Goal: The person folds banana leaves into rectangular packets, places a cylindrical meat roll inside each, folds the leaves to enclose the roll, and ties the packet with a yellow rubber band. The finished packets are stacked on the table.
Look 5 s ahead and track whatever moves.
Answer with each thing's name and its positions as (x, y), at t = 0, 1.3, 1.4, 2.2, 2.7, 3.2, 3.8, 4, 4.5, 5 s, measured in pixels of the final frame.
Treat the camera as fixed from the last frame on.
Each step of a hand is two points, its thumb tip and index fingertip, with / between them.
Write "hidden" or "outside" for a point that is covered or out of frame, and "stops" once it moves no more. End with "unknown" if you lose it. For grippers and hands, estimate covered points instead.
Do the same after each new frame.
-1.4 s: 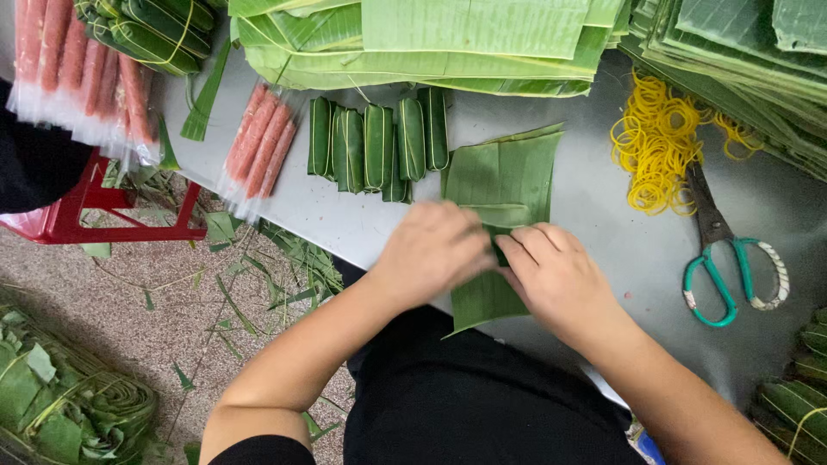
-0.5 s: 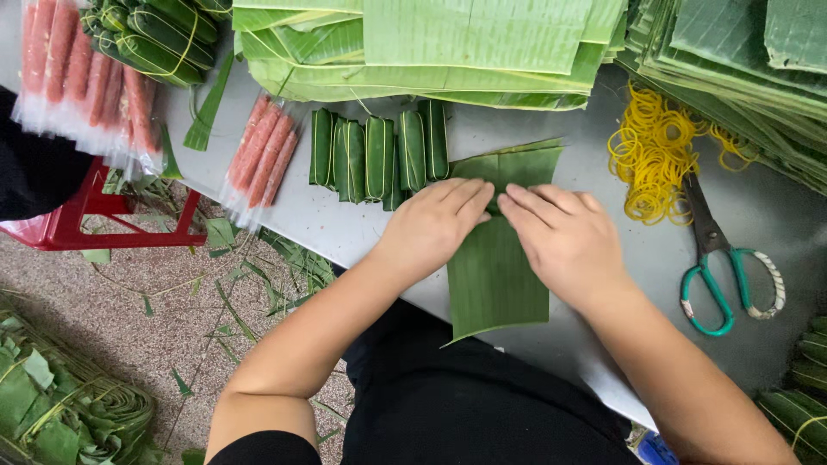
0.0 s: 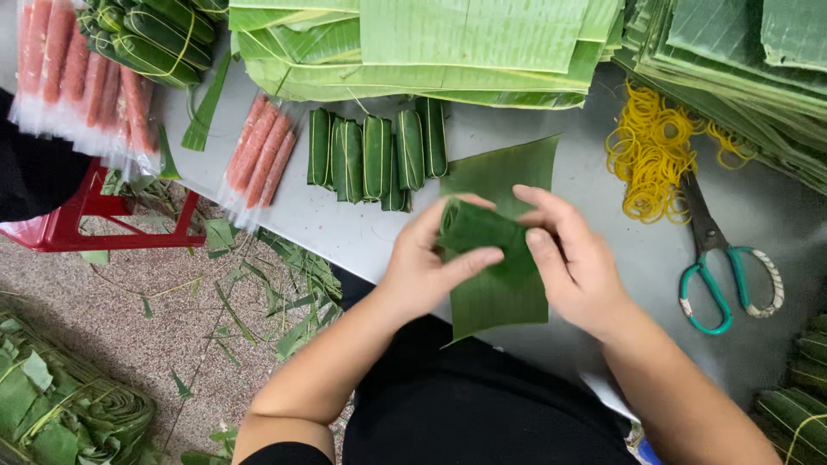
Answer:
rolled banana leaf packet: (488, 235) (497, 303) (506, 310) (510, 281) (501, 289) (474, 262) (439, 252) (432, 238) (477, 266) (447, 237)
yellow rubber band: hidden hidden hidden hidden hidden (505, 239) (478, 259) (461, 276) (490, 239) (463, 264)
left hand: (494, 259)/(484, 210) (491, 307)/(511, 259) (489, 305)/(514, 265) (489, 331)/(520, 249) (512, 334)/(488, 235) (470, 325)/(481, 206) (416, 297)/(457, 203) (413, 282)/(450, 200) (484, 313)/(471, 208) (430, 255)/(464, 200)
right hand: (533, 235)/(526, 194) (485, 317)/(482, 278) (491, 295)/(482, 286) (528, 261)/(503, 258) (569, 188)/(579, 176) (529, 247)/(531, 243) (485, 259)/(488, 256) (482, 271)/(485, 264) (513, 268)/(505, 269) (468, 328)/(470, 303)

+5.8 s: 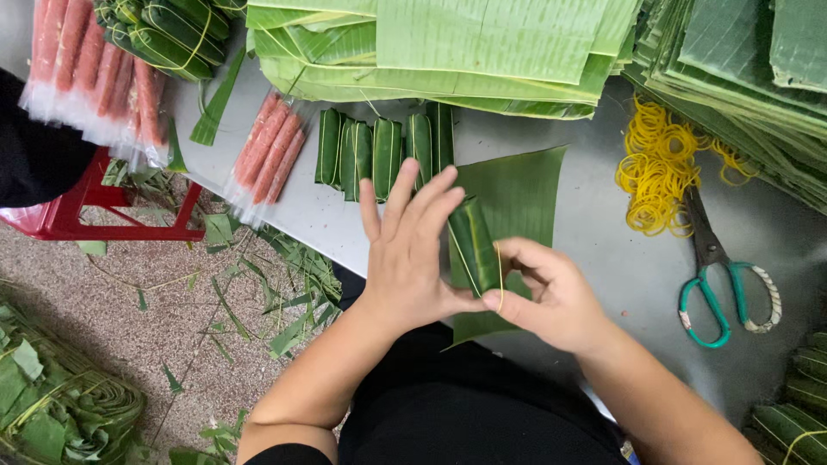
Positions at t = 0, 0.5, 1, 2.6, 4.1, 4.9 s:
rolled banana leaf packet: (474, 247) (436, 301) (326, 147) stops
yellow rubber band: (481, 262) (439, 298) hidden hidden hidden hidden
pale banana leaf sheet: (485, 37) (485, 37) (497, 39) (438, 201) (346, 196) (354, 229)
large pale banana leaf sheet: hidden hidden hidden (496, 25) (496, 25) (409, 77)
left hand: (509, 297)/(457, 190) (426, 379)/(456, 243) (336, 200)/(322, 134) (450, 245)/(461, 227) (340, 250)/(326, 192) (257, 186)/(327, 149)
right hand: (493, 302)/(481, 257) (478, 257)/(463, 273) (457, 63)/(443, 80) (510, 281)/(502, 258) (368, 221)/(351, 193) (637, 77)/(619, 46)

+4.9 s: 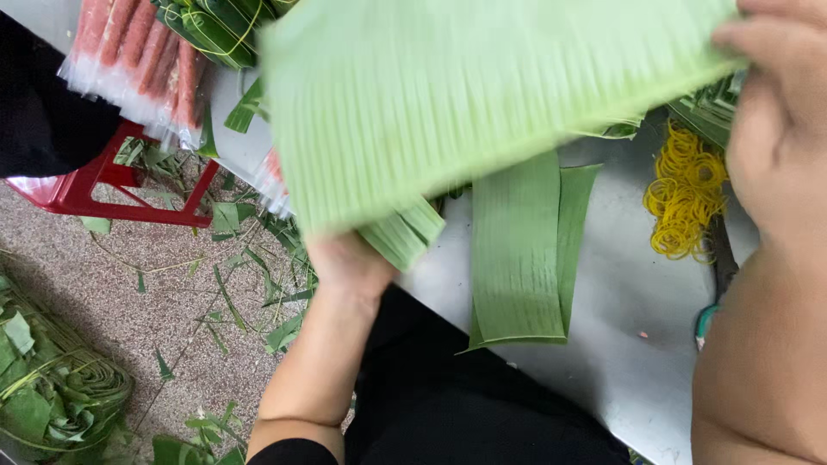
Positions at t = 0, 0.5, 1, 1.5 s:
pale banana leaf sheet: (401, 230) (290, 84) (326, 132) (227, 156)
large pale banana leaf sheet: (465, 84) (529, 113) (508, 115) (587, 59)
left hand: (302, 177)/(375, 147) (381, 183)/(394, 161) (392, 186)/(410, 175) (311, 215)/(331, 194)
right hand: (698, 108)/(684, 76) (618, 215)/(629, 219) (591, 185)/(576, 204) (587, 106)/(550, 109)

